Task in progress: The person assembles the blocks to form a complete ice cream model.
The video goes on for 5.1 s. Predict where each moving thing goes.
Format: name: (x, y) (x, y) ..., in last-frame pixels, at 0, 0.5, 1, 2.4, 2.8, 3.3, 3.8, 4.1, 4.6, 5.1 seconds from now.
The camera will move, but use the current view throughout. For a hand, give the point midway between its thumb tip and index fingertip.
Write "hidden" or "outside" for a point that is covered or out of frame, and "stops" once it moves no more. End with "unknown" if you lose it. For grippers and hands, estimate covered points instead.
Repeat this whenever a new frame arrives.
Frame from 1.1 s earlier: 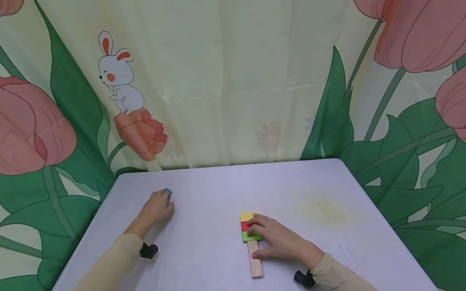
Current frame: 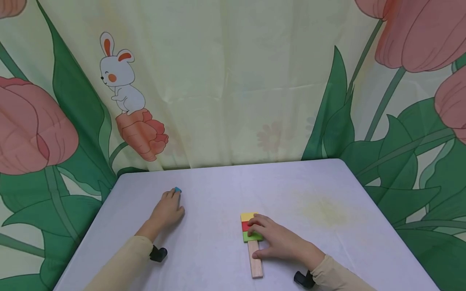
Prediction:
blue rectangular block: (174, 192) (185, 191) (195, 191) (224, 194) (234, 195) (242, 197) (250, 199) stops
left hand: (181, 199) (192, 199) (202, 199) (230, 204) (238, 206) (245, 207) (251, 210) (243, 203) stops
right hand: (251, 248) (251, 248) (251, 248) (251, 248) (252, 248) (251, 249) (251, 249) (251, 229) (266, 199) (268, 203)

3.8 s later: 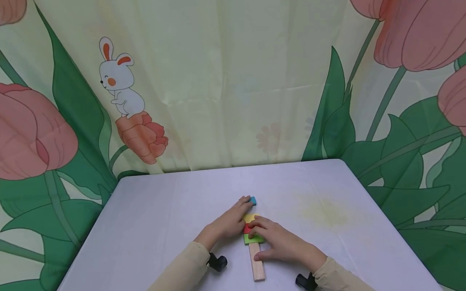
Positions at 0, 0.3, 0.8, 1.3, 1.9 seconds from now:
left hand: (251, 212) (244, 204) (243, 205) (242, 206) (242, 213)
right hand: (252, 250) (252, 230) (267, 200) (268, 204) (270, 208)

